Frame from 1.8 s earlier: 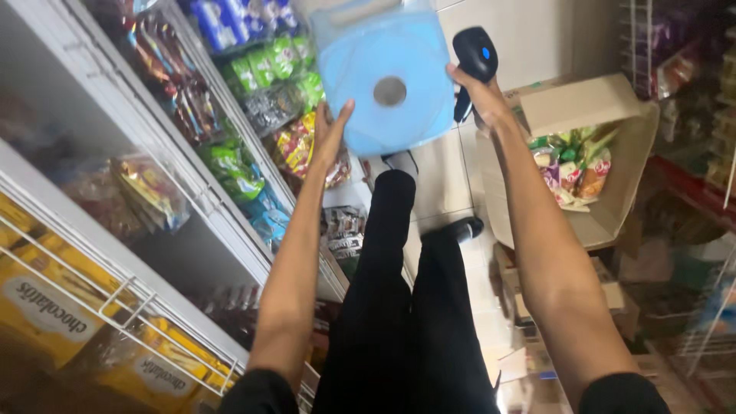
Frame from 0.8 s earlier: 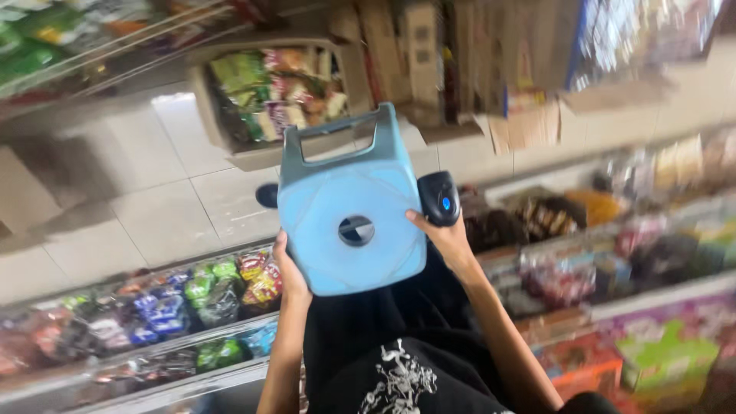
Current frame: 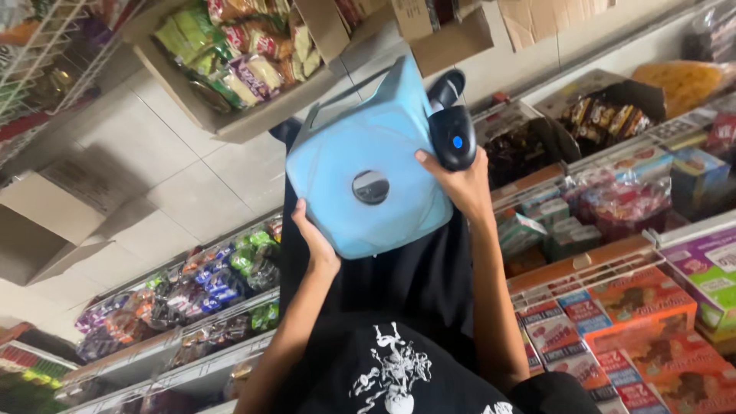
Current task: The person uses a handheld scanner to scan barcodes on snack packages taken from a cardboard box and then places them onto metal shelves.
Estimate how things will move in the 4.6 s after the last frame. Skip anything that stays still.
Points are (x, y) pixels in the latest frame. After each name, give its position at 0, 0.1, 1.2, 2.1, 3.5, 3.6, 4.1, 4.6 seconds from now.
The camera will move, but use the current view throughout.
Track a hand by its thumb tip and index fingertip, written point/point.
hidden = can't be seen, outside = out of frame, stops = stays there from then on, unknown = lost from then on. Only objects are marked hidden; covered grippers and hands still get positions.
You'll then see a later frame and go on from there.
light blue plastic stool: (368, 167) (359, 171) (347, 130) (330, 93) stops
black handheld barcode scanner: (453, 138) (432, 137) (394, 113) (577, 367) (581, 308) (584, 313) (597, 375) (589, 388)
left hand: (298, 202)/(318, 187) (294, 209)/(314, 195) (310, 130)/(293, 124) (437, 396)/(443, 388) (462, 382)/(443, 374) (465, 382)/(450, 374) outside outside
right hand: (419, 156)/(436, 152) (403, 156)/(422, 156) (378, 127)/(388, 131) (485, 405)/(470, 386) (472, 359)/(454, 346) (477, 368)/(456, 359) (494, 400)/(471, 390) (483, 407)/(467, 394)

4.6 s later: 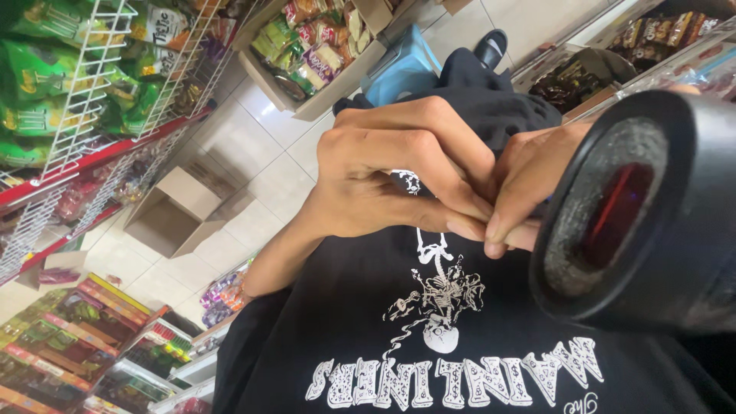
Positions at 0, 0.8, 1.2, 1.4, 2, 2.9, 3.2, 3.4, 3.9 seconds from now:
black handheld barcode scanner: (638, 213) (706, 290) outside outside (513, 101) outside outside outside outside
left hand: (476, 233)/(470, 200) (530, 273)/(518, 263) (569, 284)/(565, 285) (564, 312)/(566, 312) (377, 196)/(391, 201) (137, 120)/(149, 117) (183, 145)/(190, 136) (184, 144)/(193, 136) (158, 124)/(166, 119)
right hand: (506, 251)/(490, 244) (538, 260)/(553, 254) (633, 268)/(619, 232) (625, 273)/(611, 229) (419, 173)/(428, 154) (276, 38)/(280, 33) outside outside outside

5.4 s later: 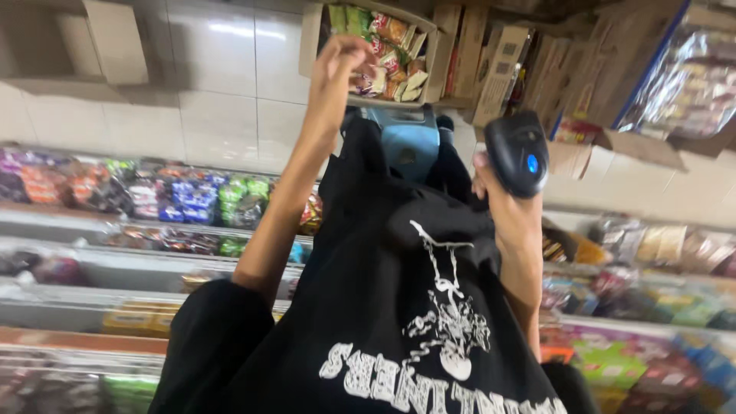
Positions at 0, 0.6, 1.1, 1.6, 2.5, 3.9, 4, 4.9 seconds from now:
black handheld barcode scanner: (516, 153) (546, 141) (493, 126) (417, 120) (387, 113) (574, 118) (569, 123) (483, 161)
purple Aoka bread packet: (368, 80) (368, 80) (368, 80) (368, 80) (368, 80) (488, 107) (485, 106) (479, 63)
left hand: (359, 51)/(367, 45) (314, 100)/(326, 96) (320, 111)/(329, 103) (315, 55)/(322, 55) (365, 51)/(366, 47) (466, 133)/(470, 92) (465, 118)/(462, 95) (458, 87)/(455, 57)
right hand: (473, 155)/(482, 152) (503, 146)/(510, 136) (458, 139)/(467, 129) (396, 131)/(397, 131) (374, 116)/(378, 112) (495, 120)/(532, 106) (502, 117)/(521, 103) (458, 171)/(468, 169)

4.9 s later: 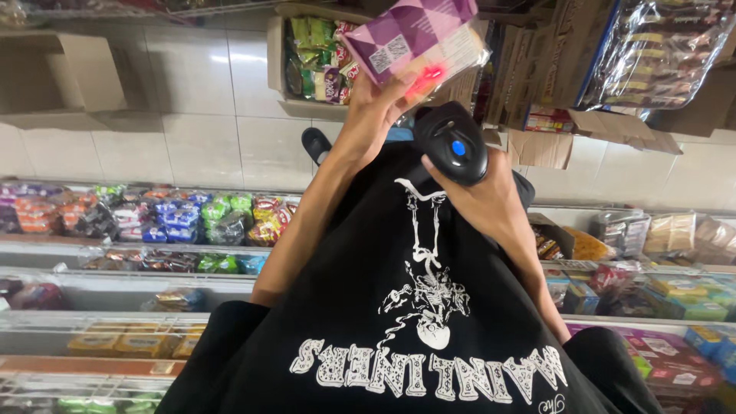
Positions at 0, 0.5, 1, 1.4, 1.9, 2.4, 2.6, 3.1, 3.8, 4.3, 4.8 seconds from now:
black handheld barcode scanner: (452, 144) (503, 124) (600, 64) (497, 56) outside (555, 63) (516, 64) (327, 132) (352, 161) (344, 141) (328, 165)
purple Aoka bread packet: (416, 48) (423, 46) (509, 5) outside outside hidden hidden hidden hidden hidden hidden
purple Aoka bread packet: hidden hidden hidden hidden hidden hidden hidden (262, 89) (332, 93) (324, 84) (287, 151)
left hand: (408, 80)/(400, 53) (382, 57)/(399, 55) (449, 44)/(422, 7) outside outside outside outside (299, 150)/(295, 148) (336, 88)/(313, 82) (329, 101)/(321, 96) (292, 176)/(280, 158)
right hand: (428, 162)/(441, 157) (464, 136)/(489, 121) (522, 64)/(553, 34) (477, 77)/outside outside (520, 63)/(521, 74) (483, 76)/(484, 77) (315, 149)/(320, 143) (341, 168)/(343, 168) (334, 150)/(337, 147) (326, 135)/(313, 140)

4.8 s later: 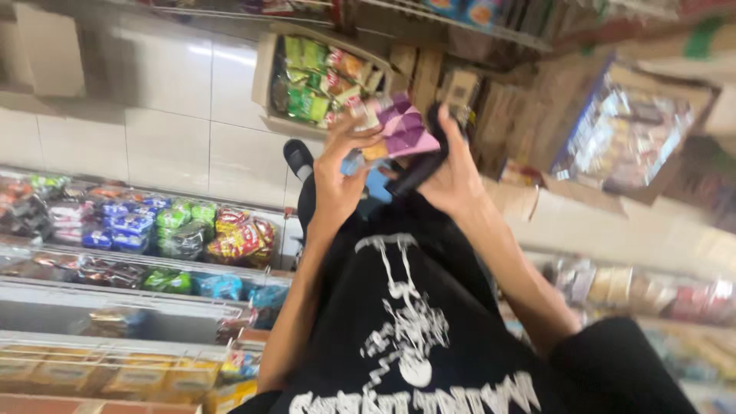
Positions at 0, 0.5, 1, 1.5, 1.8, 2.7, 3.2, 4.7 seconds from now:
black handheld barcode scanner: (428, 155) (508, 119) (422, 197) (373, 197) (362, 193) (421, 123) (499, 146) (615, 177)
purple Aoka bread packet: (393, 127) (428, 149) (354, 144) (340, 140) (328, 136) (307, 164) (390, 163) (586, 120)
left hand: (374, 160)/(377, 133) (427, 177)/(408, 126) (352, 159)/(335, 134) (331, 165)/(318, 138) (328, 158)/(307, 127) (314, 194)/(285, 155) (367, 198)/(358, 157) (546, 210)/(576, 105)
right hand: (444, 118)/(412, 121) (446, 157)/(469, 115) (425, 219)/(430, 198) (384, 211)/(371, 185) (372, 207)/(360, 181) (370, 167)/(373, 110) (419, 171)/(454, 153) (546, 163)/(571, 151)

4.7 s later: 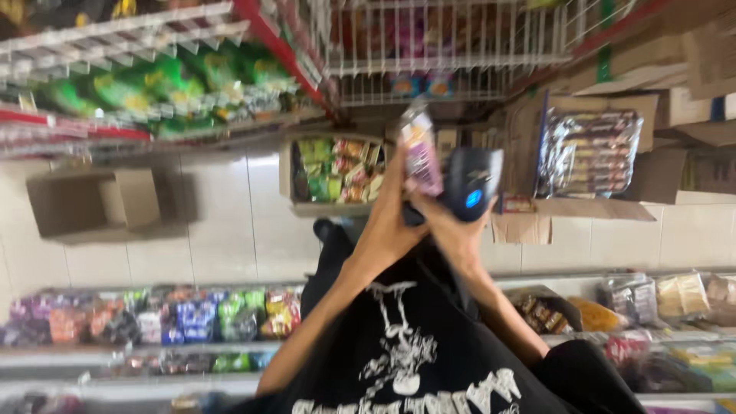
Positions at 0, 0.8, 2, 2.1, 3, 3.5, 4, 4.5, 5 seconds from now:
black handheld barcode scanner: (470, 184) (538, 162) (572, 105) (572, 91) (561, 105) (553, 111) (502, 151) (486, 167) (480, 179)
purple Aoka bread packet: (420, 152) (365, 166) (503, 116) (507, 102) outside hidden hidden hidden hidden
left hand: (436, 224)/(402, 145) (376, 178)/(371, 181) (512, 140)/(500, 131) (509, 127)/(499, 102) (450, 12)/outside (432, 115)/(414, 100) (369, 195)/(362, 189) (353, 197)/(350, 186) (348, 185)/(347, 177)
right hand: (413, 189)/(433, 175) (493, 170)/(512, 169) (527, 123)/(545, 104) (532, 110)/(546, 96) (538, 122)/(539, 110) (529, 131)/(530, 119) (484, 174)/(490, 161) (466, 183)/(475, 173) (458, 188)/(464, 184)

